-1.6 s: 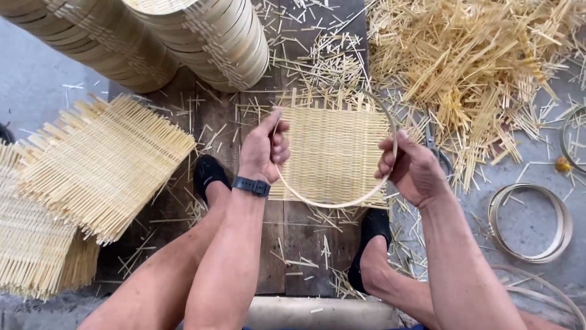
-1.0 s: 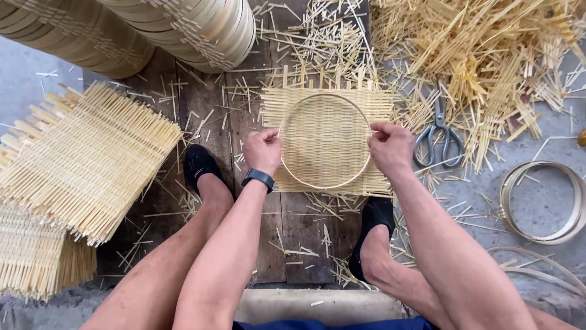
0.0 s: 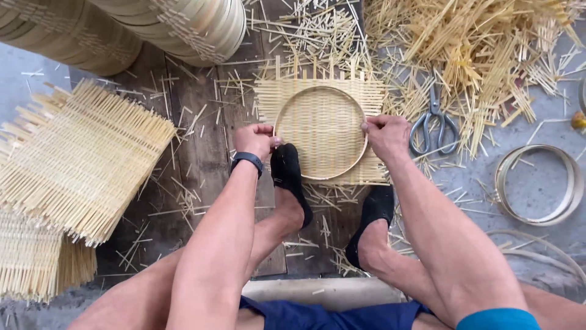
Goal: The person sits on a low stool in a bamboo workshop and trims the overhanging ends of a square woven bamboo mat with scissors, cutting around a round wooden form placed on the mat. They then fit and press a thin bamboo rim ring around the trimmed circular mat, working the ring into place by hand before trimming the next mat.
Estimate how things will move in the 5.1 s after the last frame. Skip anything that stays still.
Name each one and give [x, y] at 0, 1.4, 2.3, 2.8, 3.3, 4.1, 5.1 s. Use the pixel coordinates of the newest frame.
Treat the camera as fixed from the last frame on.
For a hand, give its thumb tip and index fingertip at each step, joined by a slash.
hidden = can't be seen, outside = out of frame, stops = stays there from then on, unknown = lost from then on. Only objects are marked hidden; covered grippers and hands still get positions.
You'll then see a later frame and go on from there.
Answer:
thin bamboo rim ring: [320, 133] [323, 138] [323, 129] [331, 136] [342, 145] [330, 150] [345, 113]
square woven bamboo mat: [320, 131] [323, 136] [328, 125] [336, 132] [340, 142] [324, 150] [344, 110]
round wooden form with handle: hidden hidden [318, 130] [320, 144] [335, 152] [316, 158] [342, 135]
left hand: [278, 139]/[274, 132] [317, 93]/[321, 94] [325, 158]/[335, 151] [335, 161]/[356, 130] [346, 138]/[318, 113] [295, 148]/[294, 141] [316, 130]/[311, 111]
right hand: [365, 124]/[369, 120] [331, 95]/[334, 82] [458, 144]/[458, 143] [422, 154]/[441, 142] [405, 149]/[413, 142] [372, 164]/[372, 151] [406, 118]/[369, 125]

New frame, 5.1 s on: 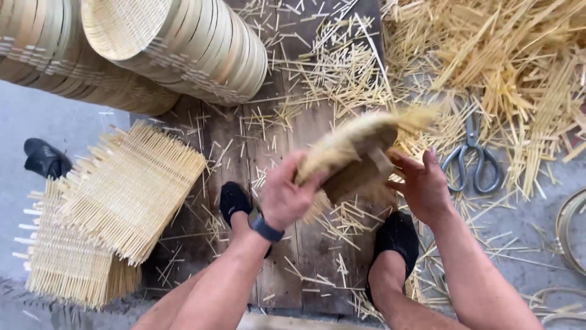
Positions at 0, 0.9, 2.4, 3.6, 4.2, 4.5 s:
thin bamboo rim ring: [350, 151] [338, 163] hidden hidden hidden hidden
square woven bamboo mat: [348, 149] [338, 167] hidden hidden hidden hidden
round wooden form with handle: [357, 165] hidden outside outside hidden hidden
square woven bamboo mat: hidden hidden [344, 150] [344, 150] [343, 176] [339, 172]
left hand: [319, 168]/[314, 149] [338, 217]/[350, 199] [341, 158]/[344, 147] [347, 190]/[347, 174] [304, 169]/[295, 156] [302, 178]/[299, 170]
right hand: [430, 149]/[389, 154] [392, 174]/[425, 157] outside outside outside outside

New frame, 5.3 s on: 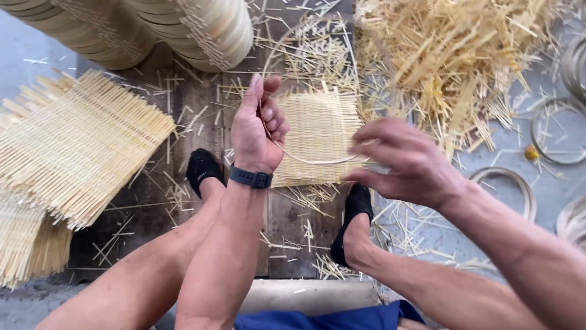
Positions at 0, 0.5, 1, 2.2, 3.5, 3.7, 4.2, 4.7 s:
square woven bamboo mat: [313, 138] [313, 138] [313, 138] [313, 138] [313, 138] [313, 138] [326, 126] [311, 138]
thin bamboo rim ring: [311, 96] [330, 147] [325, 153] [312, 133] [308, 136] [309, 132] [321, 130] [311, 141]
left hand: [250, 80]/[276, 82] [271, 118]/[287, 124] [275, 116]/[281, 131] [263, 124]/[266, 123] [266, 133]/[261, 127] [266, 132]/[263, 128] [313, 86]/[313, 79] [302, 101]/[307, 100]
right hand: [359, 172]/[356, 154] [377, 93]/[378, 118] [374, 109]/[371, 132] [366, 113]/[360, 118] [349, 128]/[353, 124] [350, 127]/[354, 125] [295, 172]/[298, 132] [315, 120]/[315, 107]

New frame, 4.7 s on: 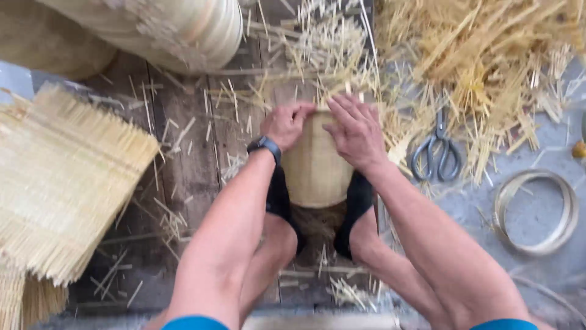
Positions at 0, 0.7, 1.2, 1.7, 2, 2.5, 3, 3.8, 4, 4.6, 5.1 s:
round wooden form with handle: hidden hidden [332, 161] [350, 154] [339, 158] [351, 161] [354, 172] [347, 173] [354, 174] [347, 172] [352, 176]
large metal scissors: [439, 148] [439, 148] [428, 140] [431, 165] [419, 183] [400, 163] [388, 155] [389, 156] [387, 149] [391, 162] [385, 159]
square woven bamboo mat: [320, 154] [337, 148] [324, 154] [350, 159] [341, 156] [347, 163] [345, 177] [332, 174] [337, 173] [330, 169] [335, 169]
thin bamboo rim ring: [320, 158] [339, 153] [332, 160] [350, 154] [339, 158] [351, 161] [354, 172] [347, 174] [354, 175] [347, 173] [352, 176]
left hand: [309, 108]/[315, 105] [345, 141]/[342, 111] [321, 194]/[327, 171] [359, 181]/[360, 132] [347, 188]/[353, 145] [348, 181]/[358, 142] [340, 186]/[367, 151] [375, 173]/[341, 144] [378, 189]/[353, 156] [367, 187]/[336, 137] [364, 196]/[352, 142]
right hand: [326, 135]/[325, 118] [488, 128]/[484, 129] [418, 167]/[430, 159] [417, 191]/[418, 186] [415, 198]/[430, 197] [411, 177]/[424, 173] [410, 168]/[425, 156] [414, 168]/[421, 161] [403, 169]/[421, 150] [399, 180]/[418, 167] [402, 172]/[420, 162]

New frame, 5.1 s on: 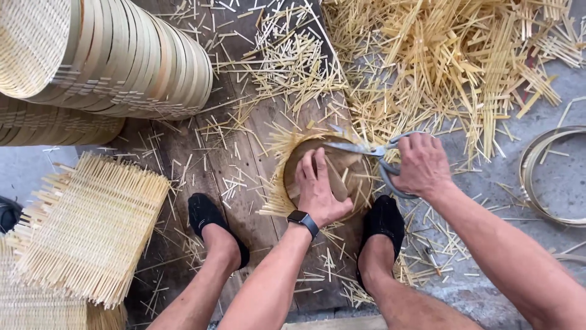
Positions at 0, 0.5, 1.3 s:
large metal scissors: [378, 152] [374, 150] [363, 152]
left hand: [346, 195]/[315, 147] [335, 192]/[309, 149] [323, 204]/[326, 157]
right hand: [390, 162]/[407, 148] [397, 158]/[405, 144] [387, 160]/[395, 146]

